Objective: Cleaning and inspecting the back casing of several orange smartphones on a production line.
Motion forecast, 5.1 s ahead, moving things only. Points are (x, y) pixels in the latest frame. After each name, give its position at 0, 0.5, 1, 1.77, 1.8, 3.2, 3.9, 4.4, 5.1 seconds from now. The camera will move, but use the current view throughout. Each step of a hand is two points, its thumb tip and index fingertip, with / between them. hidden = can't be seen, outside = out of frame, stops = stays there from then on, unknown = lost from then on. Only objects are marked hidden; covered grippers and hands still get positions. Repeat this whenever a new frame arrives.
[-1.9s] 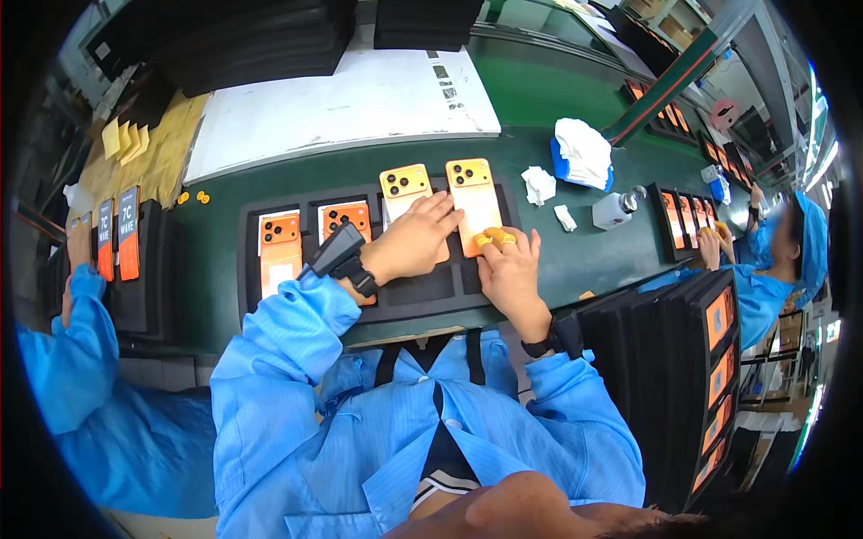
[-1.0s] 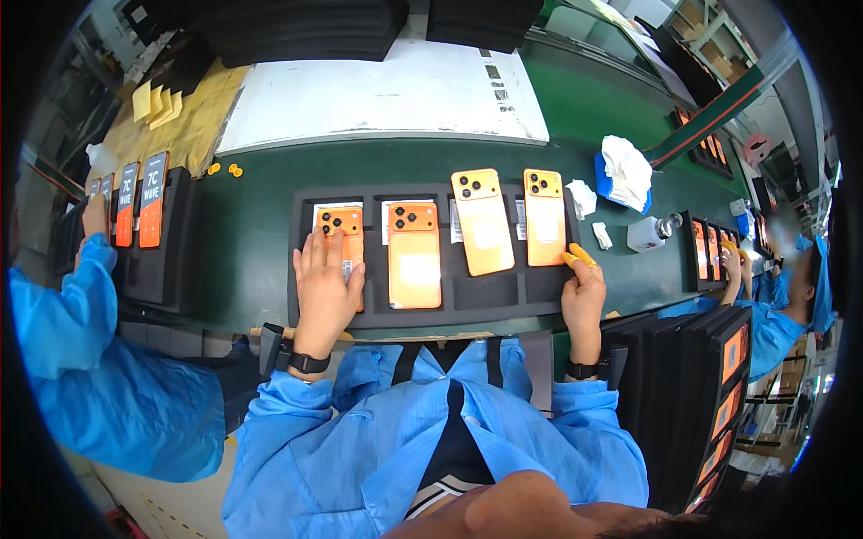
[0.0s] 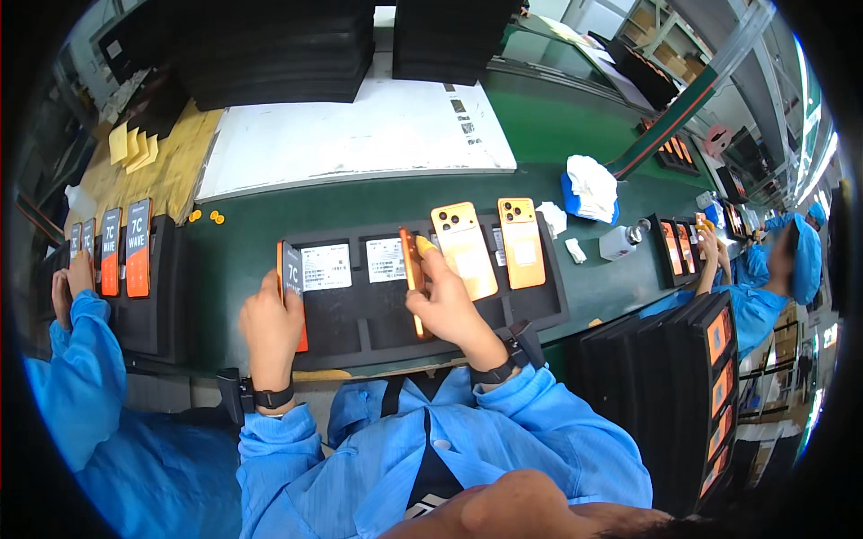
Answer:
orange smartphone: (291, 294) (397, 268) (399, 267) (404, 277) (402, 278) (402, 275) (402, 275) (405, 276) (409, 273)
orange smartphone: (411, 280) (433, 281) (455, 267) (459, 276) (459, 278) (451, 282) (447, 284) (445, 286) (434, 290)
left hand: (286, 290)/(274, 267) (397, 278)/(386, 276) (414, 311)/(396, 263) (425, 337)/(399, 260) (427, 337)/(401, 259) (419, 334)/(396, 259) (421, 333)/(397, 260) (422, 331)/(398, 259) (432, 332)/(405, 262)
right hand: (408, 292)/(414, 247) (416, 287)/(417, 258) (417, 278)/(412, 272) (418, 282)/(410, 256) (419, 283)/(410, 257) (419, 282)/(412, 259) (421, 280)/(413, 259) stops

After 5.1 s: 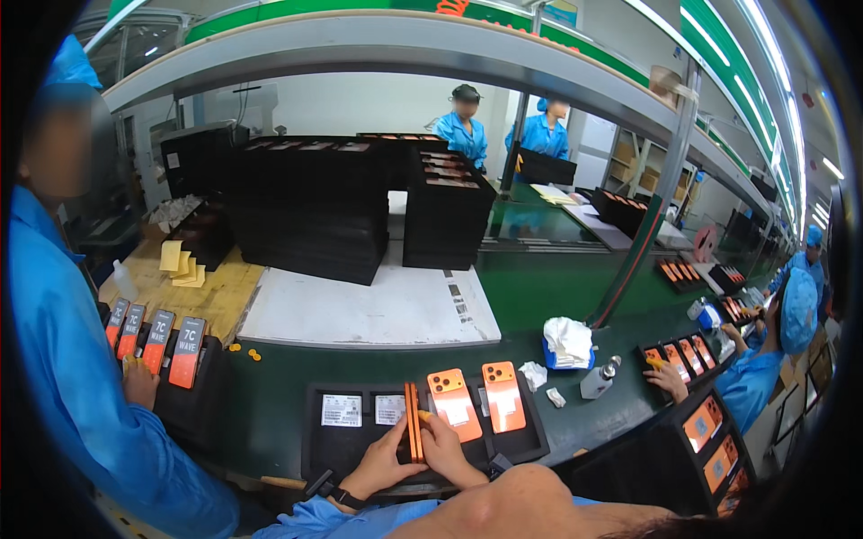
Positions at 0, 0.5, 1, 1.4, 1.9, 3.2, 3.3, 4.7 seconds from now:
right hand: (425, 429)/(417, 411) (424, 440)/(417, 418) (426, 440)/(419, 419) (424, 440)/(417, 418) (422, 439)/(417, 417) stops

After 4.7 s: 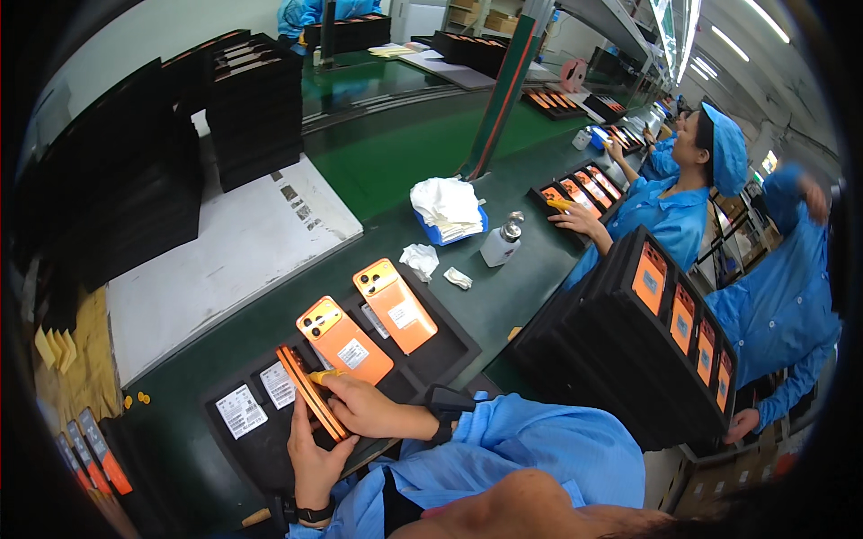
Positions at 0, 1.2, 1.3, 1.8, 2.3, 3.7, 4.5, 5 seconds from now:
left hand: (355, 438)/(299, 388) (354, 438)/(296, 390) (353, 438)/(296, 390) (353, 439)/(298, 389) (352, 438)/(299, 386) (357, 439)/(298, 388) (318, 405)/(306, 380) (318, 412)/(299, 380)

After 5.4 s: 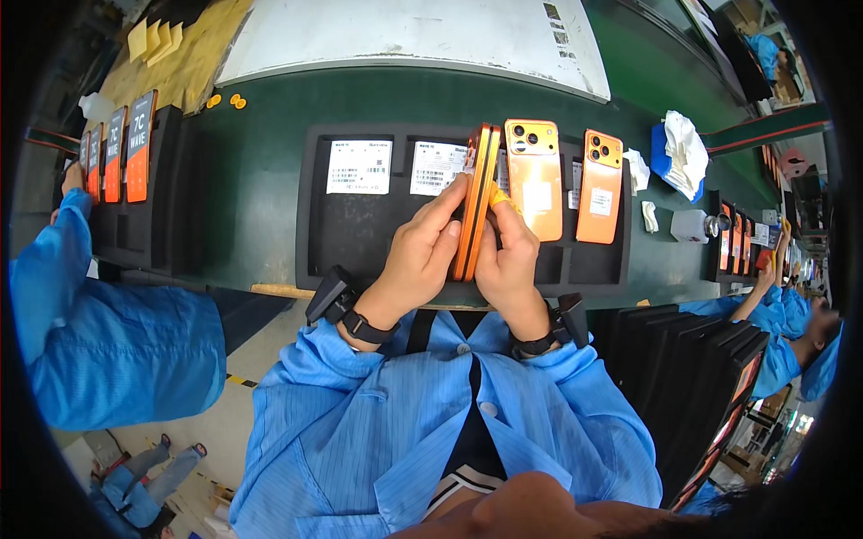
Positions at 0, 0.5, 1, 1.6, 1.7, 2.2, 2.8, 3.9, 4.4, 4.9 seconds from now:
orange smartphone: (472, 202) (465, 197) (466, 170) (469, 189) (466, 177) (453, 197) (446, 204) (464, 175) (462, 194) (459, 219)
orange smartphone: (483, 202) (476, 197) (477, 169) (483, 187) (481, 175) (465, 195) (459, 203) (480, 172) (477, 191) (465, 214)
left hand: (452, 223)/(460, 178) (448, 208)/(455, 173) (449, 190)/(450, 138) (452, 213)/(442, 155) (447, 201)/(439, 137) (443, 202)/(430, 147) (436, 198)/(442, 154) (435, 217)/(440, 165) (459, 237)/(433, 137) (472, 239)/(479, 159)
right hand: (484, 218)/(484, 185) (479, 215)/(478, 181) (475, 201)/(477, 156) (478, 218)/(483, 182) (477, 206)/(487, 165) (474, 219)/(483, 181) (464, 218)/(466, 176) (476, 232)/(489, 187) (481, 236)/(500, 184) (447, 229)/(477, 183)

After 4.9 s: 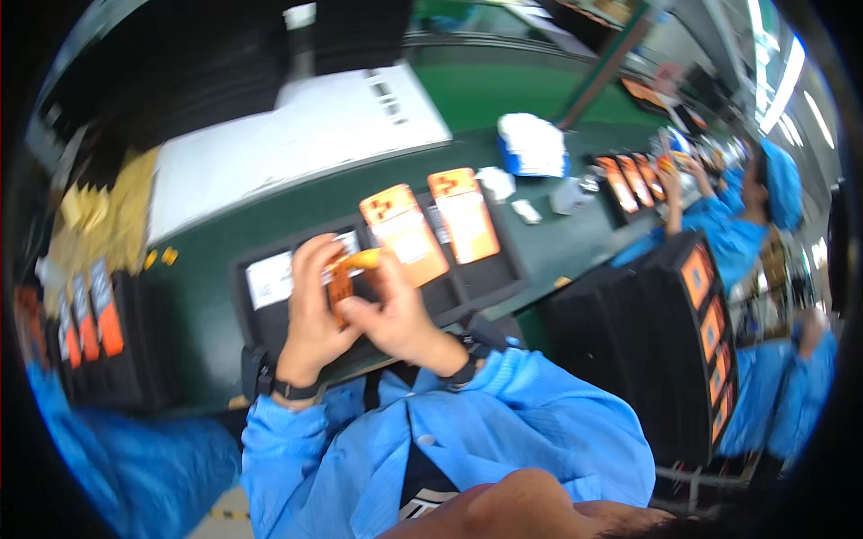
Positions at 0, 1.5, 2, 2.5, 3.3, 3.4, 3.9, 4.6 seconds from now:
orange smartphone: (334, 290) (266, 273) stops
orange smartphone: (345, 286) (328, 256) stops
left hand: (365, 303)/(337, 242) (275, 329)/(304, 297) (406, 305)/(391, 249) (400, 287)/(405, 249) (424, 311)/(425, 300) (431, 310)/(433, 298) (461, 308)/(457, 292) (457, 309)/(455, 287)
right hand: (340, 302)/(349, 260) (366, 305)/(353, 289) (498, 254)/(508, 230) (478, 271)/(491, 235) (462, 272)/(463, 264) (462, 274)/(464, 265) (459, 272)/(462, 265) (452, 277)/(456, 265)

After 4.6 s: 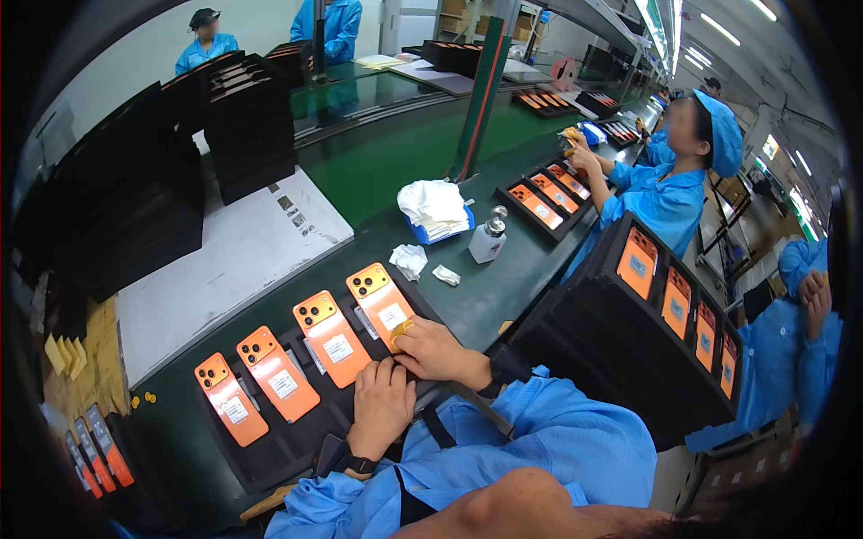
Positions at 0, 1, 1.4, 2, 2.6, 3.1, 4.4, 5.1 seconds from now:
clear protective film: hidden hidden hidden hidden hidden (390, 309) (303, 369) (297, 376)
left hand: (412, 386)/(403, 368) (412, 388)/(399, 363) (410, 388)/(400, 364) (418, 384)/(407, 360) (411, 388)/(405, 365) (430, 385)/(407, 350) (299, 387)/(301, 370) (292, 398)/(292, 383)
right hand: (399, 358)/(398, 348) (404, 357)/(400, 347) (399, 356)/(401, 349) (412, 346)/(411, 335) (409, 351)/(410, 345) (411, 337)/(415, 331) (368, 392)/(357, 373) (366, 390)/(354, 388)

